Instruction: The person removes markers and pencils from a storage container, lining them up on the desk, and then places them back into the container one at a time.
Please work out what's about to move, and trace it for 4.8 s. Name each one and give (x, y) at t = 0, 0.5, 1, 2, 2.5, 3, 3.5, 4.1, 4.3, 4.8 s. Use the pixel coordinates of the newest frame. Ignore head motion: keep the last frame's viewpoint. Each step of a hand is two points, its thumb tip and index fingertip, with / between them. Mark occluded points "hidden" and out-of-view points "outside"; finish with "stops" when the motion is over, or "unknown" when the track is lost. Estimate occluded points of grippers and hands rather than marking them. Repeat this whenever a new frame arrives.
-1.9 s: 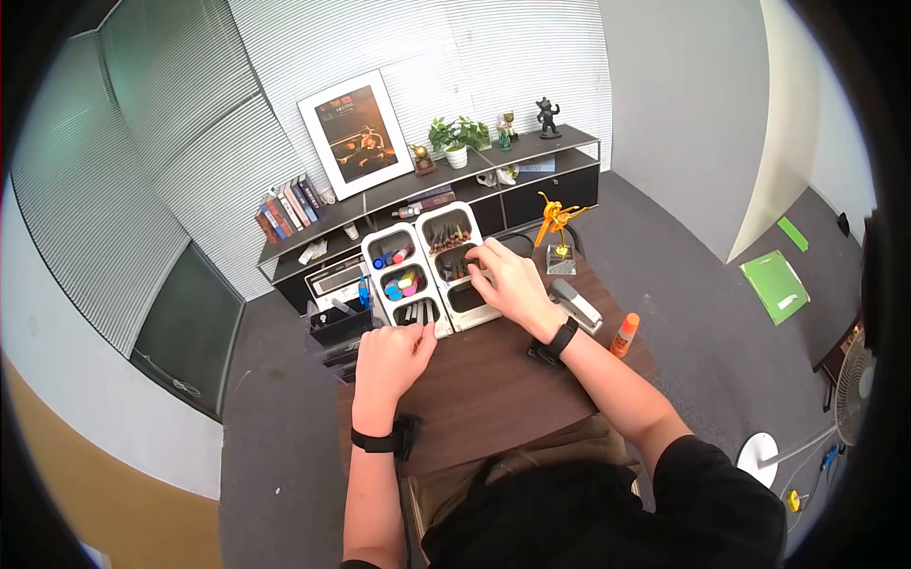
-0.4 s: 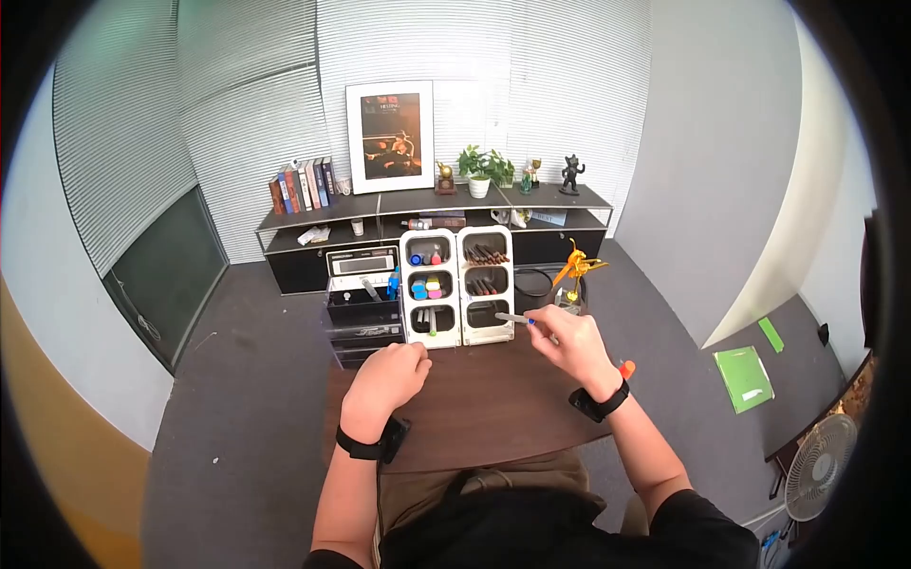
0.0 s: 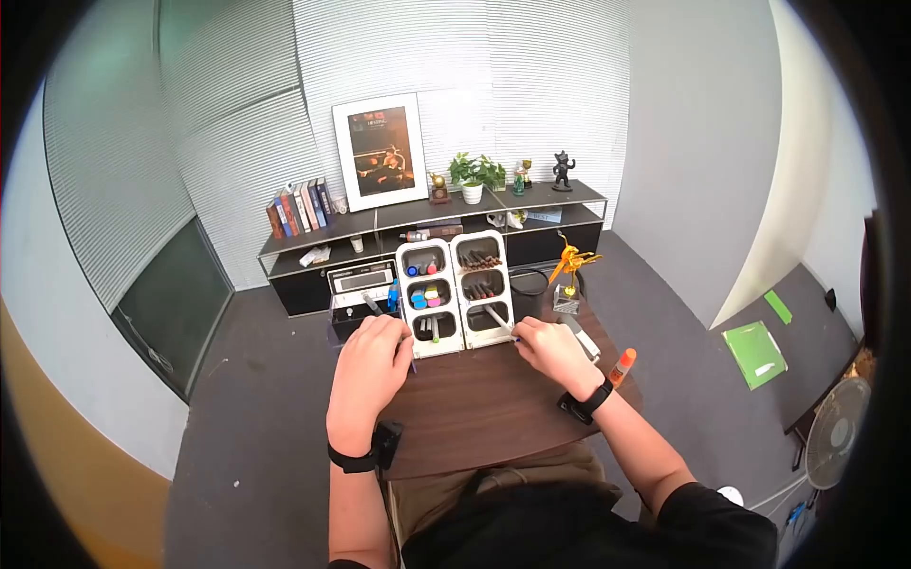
orange-capped glue bottle: (622, 367) (622, 367) (618, 374) (444, 396) (405, 392) (409, 400) (414, 408) stops
white marker with green end: (434, 330) (434, 330) (434, 330) (434, 330) (434, 330) (438, 324) (478, 324) (500, 317) (499, 316) (491, 318)
left hand: (410, 342)/(404, 339) (399, 345)/(392, 331) (404, 346)/(397, 338) (428, 369)/(419, 369) (399, 389)/(402, 382) (397, 387)/(406, 382) (419, 374)/(417, 368) (458, 368)/(442, 379) (459, 359)/(442, 368) (461, 342)/(446, 365)
right hand: (518, 344)/(520, 337) (545, 330)/(548, 310) (614, 361)/(624, 347) (449, 414)/(457, 399) (419, 405)/(420, 386) (438, 344)/(439, 336) (490, 327)/(490, 317) (516, 327)/(514, 318) (512, 329)/(510, 322) (502, 333)/(505, 333)

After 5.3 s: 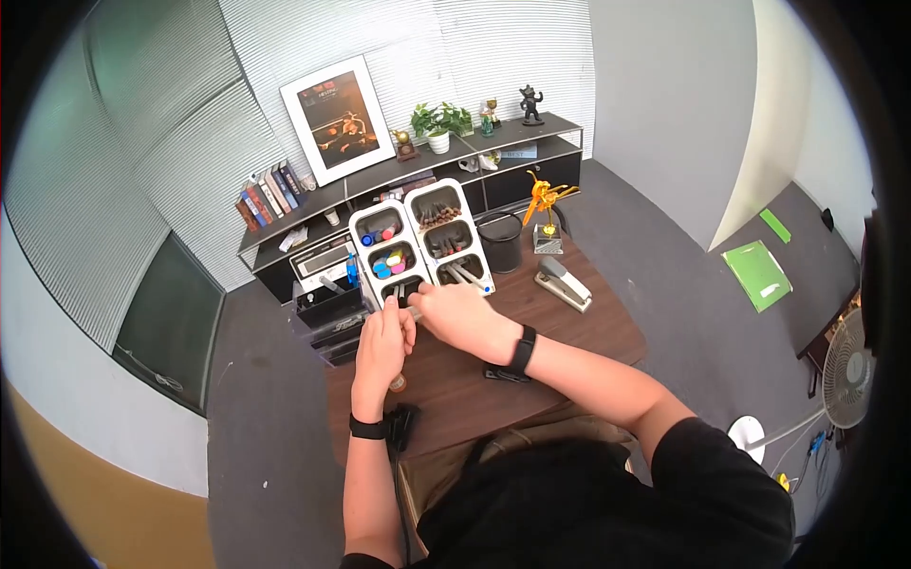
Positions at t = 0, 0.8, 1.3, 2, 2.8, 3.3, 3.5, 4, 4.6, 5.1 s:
white marker with black cap: (395, 294) (395, 294) (395, 294) (395, 294) (397, 288) (407, 283) (448, 271) (439, 281) (442, 285) (450, 282)
white marker with black cap: (403, 293) (401, 289) (465, 280) (455, 274) (450, 275) hidden hidden hidden hidden hidden
right hand: (427, 315)/(426, 308) (407, 303)/(409, 295) (471, 288)/(474, 280) (462, 283)/(457, 278) (398, 311)/(394, 298) (420, 291)/(419, 280) (449, 280)/(448, 270) (447, 286)/(443, 273) (454, 286)/(444, 277) (458, 294)/(453, 283)

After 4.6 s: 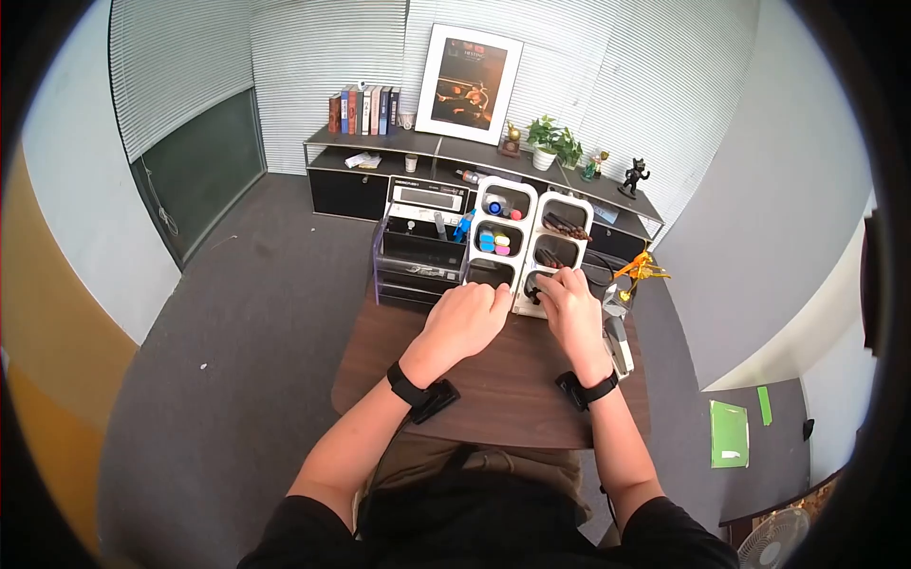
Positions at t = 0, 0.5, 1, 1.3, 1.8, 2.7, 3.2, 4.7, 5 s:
orange-capped glue bottle: (442, 356) (442, 356) (442, 356) (442, 356) (434, 342) (401, 346) stops
white marker with blue end: hidden hidden (554, 292) (573, 296) (567, 355) (452, 359) (417, 378) stops
left hand: (506, 287)/(481, 318) (502, 286)/(478, 324) (520, 294)/(491, 316) (510, 313)/(485, 317) (433, 330)/(435, 321) (405, 344)/(403, 329) (402, 347)/(399, 330) (474, 319)/(440, 333) (476, 310)/(445, 334)
right hand: (545, 297)/(542, 285) (538, 306)/(540, 293) (563, 309)/(567, 299) (593, 308)/(593, 300) (592, 318)/(591, 299) (435, 416)/(451, 374) (409, 436)/(415, 386) (515, 368)/(525, 338) (571, 315)/(582, 300)

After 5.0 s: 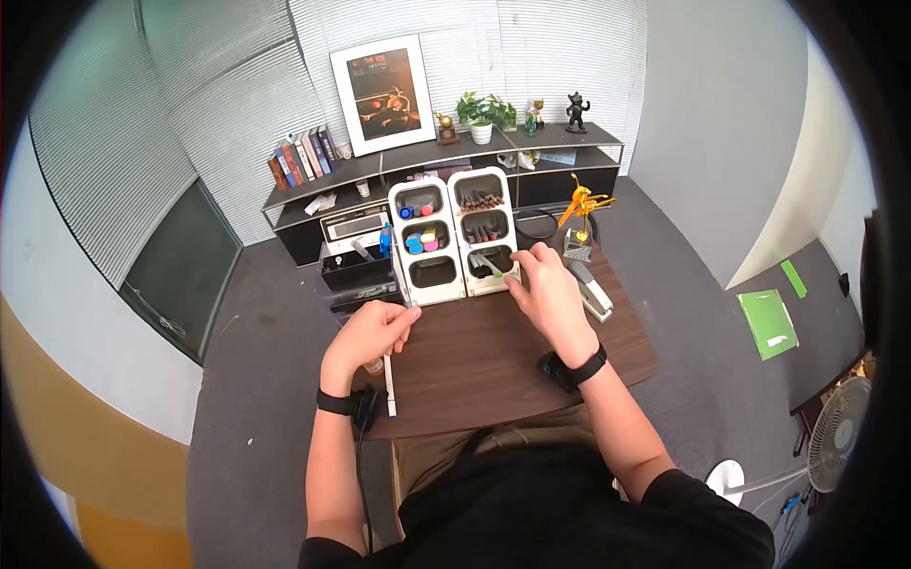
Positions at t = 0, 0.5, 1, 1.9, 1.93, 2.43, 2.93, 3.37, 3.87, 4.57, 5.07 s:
white marker with green end: (492, 266) (490, 265) (489, 263) (401, 374) stops
white marker with black cap: (477, 268) (477, 268) (477, 268) (477, 268) (477, 268) (477, 268) (477, 268) (480, 274) (473, 291) (462, 320) (409, 365)
right hand: (511, 281)/(516, 263) (504, 278)/(501, 265) (494, 280)/(493, 265) (413, 403)/(408, 393) (412, 404)/(406, 393) (410, 405)/(401, 390) (407, 406)/(397, 383) (467, 311)/(471, 287) (486, 278)/(483, 270) (471, 345)/(469, 329) (426, 396)/(419, 384)

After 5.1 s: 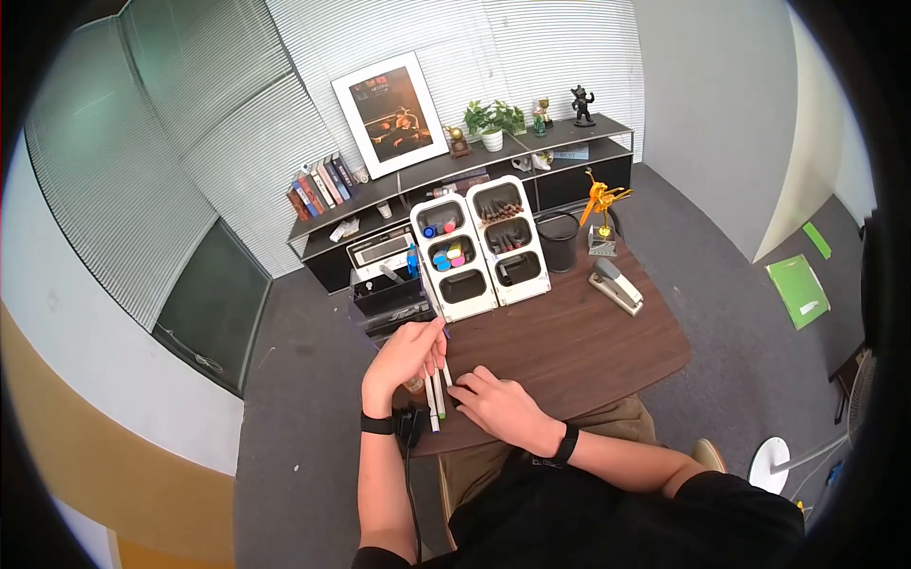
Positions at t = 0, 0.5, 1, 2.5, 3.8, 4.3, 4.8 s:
white marker with black cap: (505, 270) (505, 270) (508, 271) (446, 386) stops
brown pencil: hidden hidden hidden hidden (485, 334) (456, 380) (452, 384)
right hand: (468, 408)/(460, 397) (461, 412)/(449, 394) (519, 290)/(517, 274) (462, 409)/(454, 400) (500, 358)/(495, 349) (481, 409)/(476, 405) (472, 415)/(462, 400)

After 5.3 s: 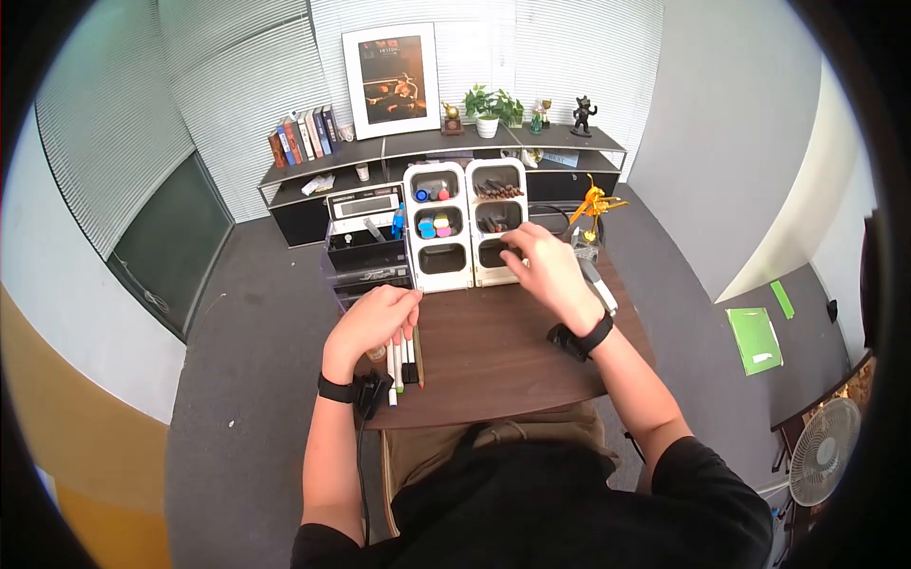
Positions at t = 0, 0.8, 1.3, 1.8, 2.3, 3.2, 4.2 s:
brown pencil: hidden (503, 222) (444, 342) (443, 352) (431, 353) stops
brown pencil: hidden hidden (498, 223) (498, 223) (498, 223) (496, 224) (489, 311)
right hand: (507, 255)/(510, 244) (514, 228)/(514, 218) (456, 360)/(454, 354) (452, 374)/(440, 362) (440, 374)/(428, 357) (503, 269)/(497, 246) (494, 331)/(483, 317)

